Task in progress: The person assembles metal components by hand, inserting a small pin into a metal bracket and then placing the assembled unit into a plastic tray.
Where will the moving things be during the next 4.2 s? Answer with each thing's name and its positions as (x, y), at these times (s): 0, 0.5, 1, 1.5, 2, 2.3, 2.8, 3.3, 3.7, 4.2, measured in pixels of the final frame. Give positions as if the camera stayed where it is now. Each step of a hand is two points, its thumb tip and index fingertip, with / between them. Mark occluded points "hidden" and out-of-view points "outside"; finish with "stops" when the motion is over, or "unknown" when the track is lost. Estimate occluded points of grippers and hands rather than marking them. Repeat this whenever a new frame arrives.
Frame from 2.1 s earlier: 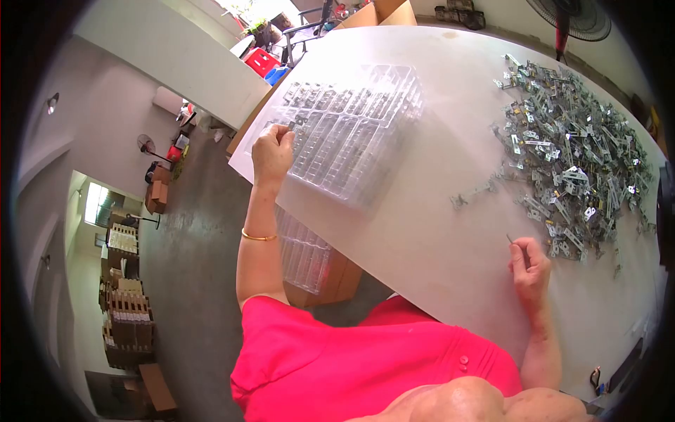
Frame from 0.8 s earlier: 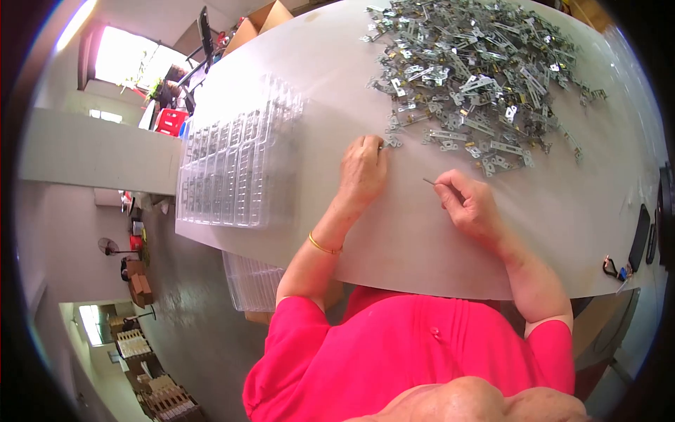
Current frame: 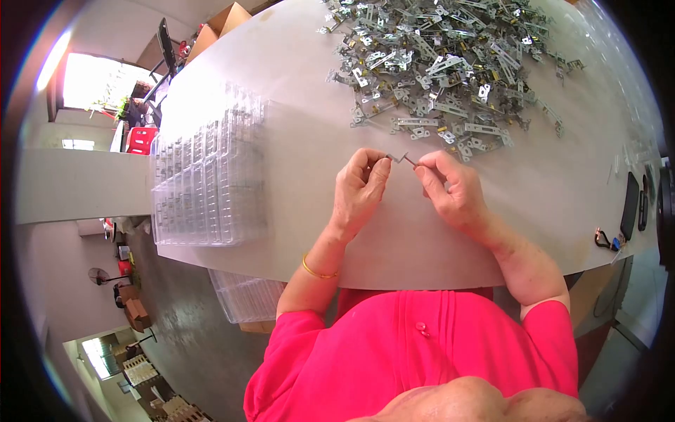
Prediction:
thin metal pin: (411, 161) (407, 167) (406, 165) (425, 152) (410, 165) (410, 164) (415, 166) (406, 186) (437, 140) (410, 170)
slotted metal bracket: (388, 158) (387, 162) (400, 171) (397, 168) (389, 164) (398, 172) (409, 195) (391, 193) (398, 161) (393, 179)
left hand: (388, 161)/(387, 164) (385, 163)/(383, 165) (398, 172)/(393, 169) (390, 174)/(393, 174) (380, 164)/(386, 167) (391, 175)/(390, 173) (407, 193)/(407, 188) (389, 171)/(399, 184) (383, 175)/(396, 147) (382, 171)/(399, 177)
right hand: (419, 171)/(421, 169) (417, 177)/(420, 173) (414, 178)/(415, 165) (426, 165)/(429, 163) (415, 174)/(420, 174) (418, 173)/(419, 173) (422, 173)/(420, 180) (416, 189)/(418, 186) (441, 150)/(432, 154) (419, 177)/(417, 178)

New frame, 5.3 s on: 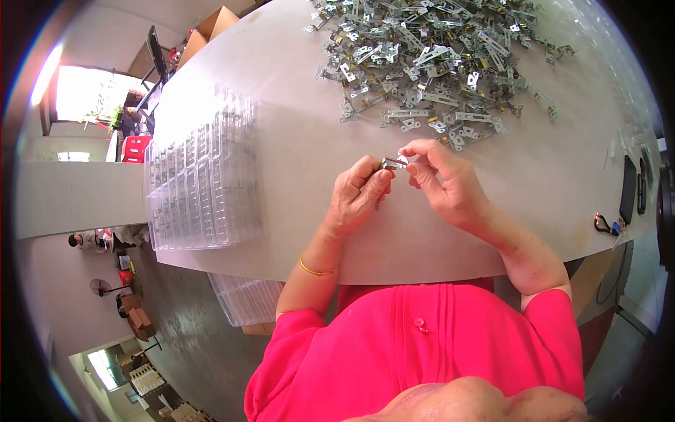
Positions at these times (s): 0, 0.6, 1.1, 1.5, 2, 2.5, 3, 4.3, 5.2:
thin metal pin: (397, 161) (413, 154) (401, 154) (397, 158) (396, 171) (403, 153) (404, 153) (389, 173) (395, 168)
slotted metal bracket: (388, 169) (402, 172) (378, 177) (394, 176) (395, 184) (392, 177) (390, 154) (335, 158) (170, 146)
left hand: (385, 171)/(388, 175) (401, 183)/(399, 183) (368, 159)/(383, 177) (391, 177)/(390, 187) (402, 191)/(394, 189) (398, 183)/(393, 174) (388, 170)/(387, 159) (338, 171)/(328, 169) (171, 148)/(170, 152)
right hand: (410, 169)/(409, 154) (414, 163)/(413, 155) (410, 164)/(411, 161) (414, 163)/(407, 157) (407, 173)/(400, 170) (413, 161)/(410, 158) (417, 160)/(417, 155) (400, 178)/(401, 178) (403, 172)/(405, 172)

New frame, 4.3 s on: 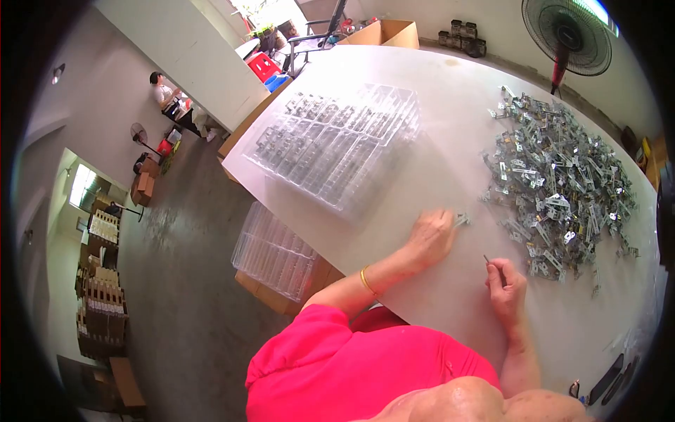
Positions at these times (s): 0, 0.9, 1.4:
slotted metal bracket: (458, 220) (334, 98) (338, 104)
left hand: (453, 231)/(447, 224) (335, 100)/(329, 102) (336, 104)/(330, 103)

